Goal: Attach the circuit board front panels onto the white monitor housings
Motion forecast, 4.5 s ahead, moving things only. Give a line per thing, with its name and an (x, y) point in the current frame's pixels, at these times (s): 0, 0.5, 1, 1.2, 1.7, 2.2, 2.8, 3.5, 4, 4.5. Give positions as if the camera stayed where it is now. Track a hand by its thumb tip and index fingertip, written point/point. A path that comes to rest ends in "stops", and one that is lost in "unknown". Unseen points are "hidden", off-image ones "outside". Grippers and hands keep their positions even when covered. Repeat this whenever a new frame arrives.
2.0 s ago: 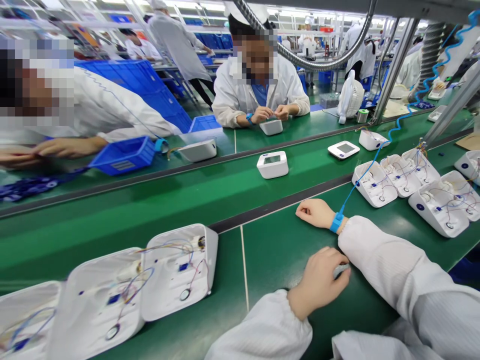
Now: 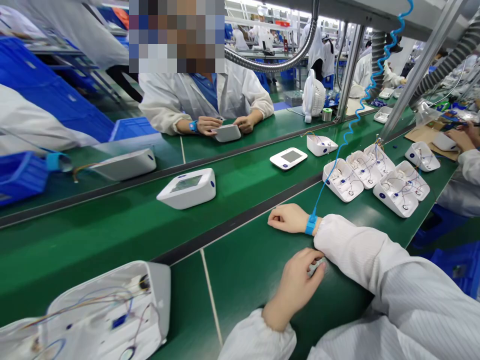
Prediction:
white front panel with display and circuit board: (289, 158) (289, 158) (274, 161) (277, 163) (250, 218) (247, 236) (187, 246) (230, 252) (257, 251) (266, 255)
white monitor housing with wires: (321, 145) (321, 145) (321, 145) (321, 145) (321, 145) (294, 152) (297, 227) (302, 241) stops
left hand: (321, 263)/(326, 261) (322, 265)/(327, 262) (320, 261)/(325, 260) (305, 246)/(308, 242) (178, 255)/(253, 210) (216, 226)/(254, 213) (199, 242)/(207, 227) (231, 257)/(245, 221) (268, 261)/(265, 234) (279, 273)/(275, 242)
right hand: (269, 222)/(271, 224) (273, 197)/(274, 185) (269, 174)/(271, 167) (288, 166)/(282, 168) (270, 192)/(265, 188) (278, 163)/(285, 147) (314, 198)/(321, 209) (290, 221)/(298, 227) (270, 276)/(263, 286) (270, 274)/(277, 275)

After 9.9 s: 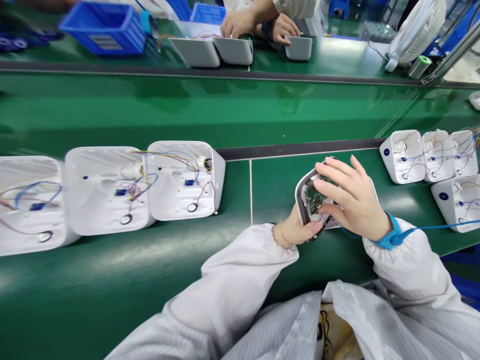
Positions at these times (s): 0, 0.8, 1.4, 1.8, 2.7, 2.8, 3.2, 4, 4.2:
white front panel with display and circuit board: (313, 198) (311, 192) (313, 195) (313, 192) (316, 194) (316, 194) (318, 195) (321, 195) (339, 190)
left hand: (319, 224)/(327, 198) (313, 214)/(326, 184) (314, 213)/(331, 184) (316, 212)/(329, 186) (318, 216)/(326, 194) (318, 216)/(327, 193) (321, 218)/(330, 196) (315, 216)/(334, 191) (277, 172)/(316, 175)
right hand: (319, 202)/(305, 186) (378, 236)/(376, 228) (346, 192)/(341, 184) (341, 183)/(339, 184) (332, 193)/(329, 197) (332, 193)/(329, 197) (331, 194)/(331, 201) (331, 200)/(346, 154) (348, 193)/(350, 186)

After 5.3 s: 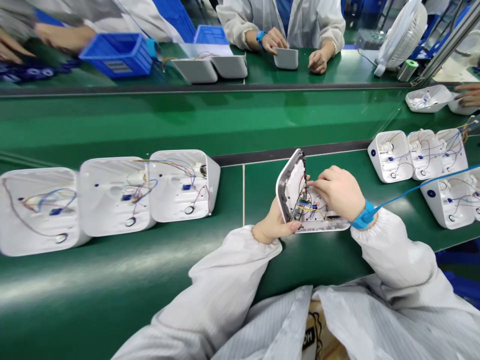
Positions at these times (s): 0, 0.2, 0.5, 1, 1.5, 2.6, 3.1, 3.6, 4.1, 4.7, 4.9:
white front panel with display and circuit board: (292, 187) (296, 186) (299, 184) (303, 185) (304, 185) (305, 184) (309, 183) (316, 185) (328, 208) stops
white monitor housing with wires: (321, 210) (321, 210) (321, 210) (321, 210) (321, 210) (321, 210) (321, 210) (321, 210) (333, 217) stops
left hand: (301, 225)/(310, 182) (298, 222)/(308, 183) (297, 218)/(311, 181) (302, 221)/(314, 183) (303, 219)/(316, 187) (302, 220)/(312, 175) (306, 214)/(314, 172) (317, 219)/(320, 175) (319, 235)/(330, 189) (328, 246)/(331, 189) (327, 238)/(326, 187)
right hand: (312, 185)/(315, 189) (310, 187)/(312, 189) (312, 188)/(313, 191) (314, 187)/(315, 192) (312, 187)/(317, 193) (313, 203)/(311, 202) (312, 202)/(315, 203) (313, 199)/(318, 199) (334, 192)/(330, 192) (335, 164)/(327, 169) (335, 164)/(328, 168)

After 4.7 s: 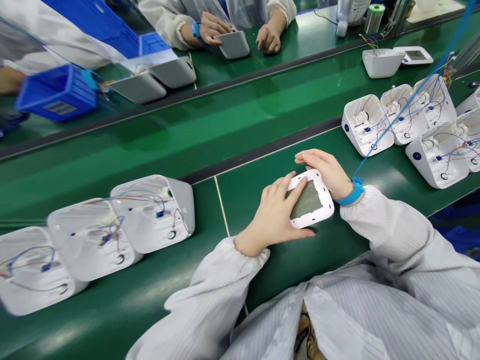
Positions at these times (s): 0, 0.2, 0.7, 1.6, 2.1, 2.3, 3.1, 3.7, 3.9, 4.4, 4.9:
white front panel with display and circuit board: (307, 199) (308, 198) (285, 200) (303, 197) (305, 186) (304, 182) (308, 193) (311, 194) (309, 193) (314, 195) (318, 190)
white monitor housing with wires: (311, 207) (310, 205) (284, 207) (299, 205) (302, 196) (303, 192) (304, 201) (306, 202) (306, 201) (310, 203) (317, 197)
left hand: (316, 237)/(307, 179) (314, 229)/(302, 178) (288, 208)/(247, 183) (277, 174)/(261, 166) (288, 163)/(275, 148) (311, 193)/(294, 151) (322, 222)/(285, 171) (318, 218)/(284, 170) (317, 218)/(286, 172) (318, 219)/(283, 171) (316, 218)/(286, 174)
right hand: (297, 152)/(295, 159) (300, 152)/(297, 157) (292, 203)/(289, 177) (291, 160)/(299, 171) (303, 155)/(313, 169) (321, 170)/(329, 182) (287, 205)/(270, 181) (285, 205)/(270, 179) (284, 204)/(270, 178) (286, 206)/(271, 180) (272, 179)/(264, 151)

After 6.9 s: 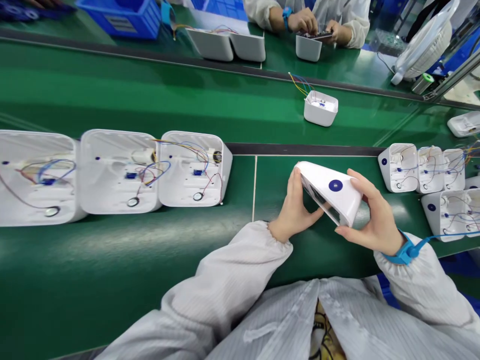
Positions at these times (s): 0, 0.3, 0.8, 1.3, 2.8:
white front panel with display and circuit board: (324, 203) (343, 194) (337, 175) (341, 82) (341, 82)
white monitor housing with wires: (331, 189) (343, 198) (337, 187) (340, 96) (340, 96)
white monitor housing with wires: (321, 108) (321, 108) (321, 108) (321, 108) (314, 198)
left hand: (328, 208)/(295, 170) (331, 219)/(325, 176) (321, 195)/(305, 164) (315, 188)/(317, 177) (278, 203)/(271, 208)
right hand: (335, 230)/(349, 179) (371, 187)/(361, 171) (372, 166)/(351, 166) (356, 120)/(358, 117) (342, 136)/(337, 137)

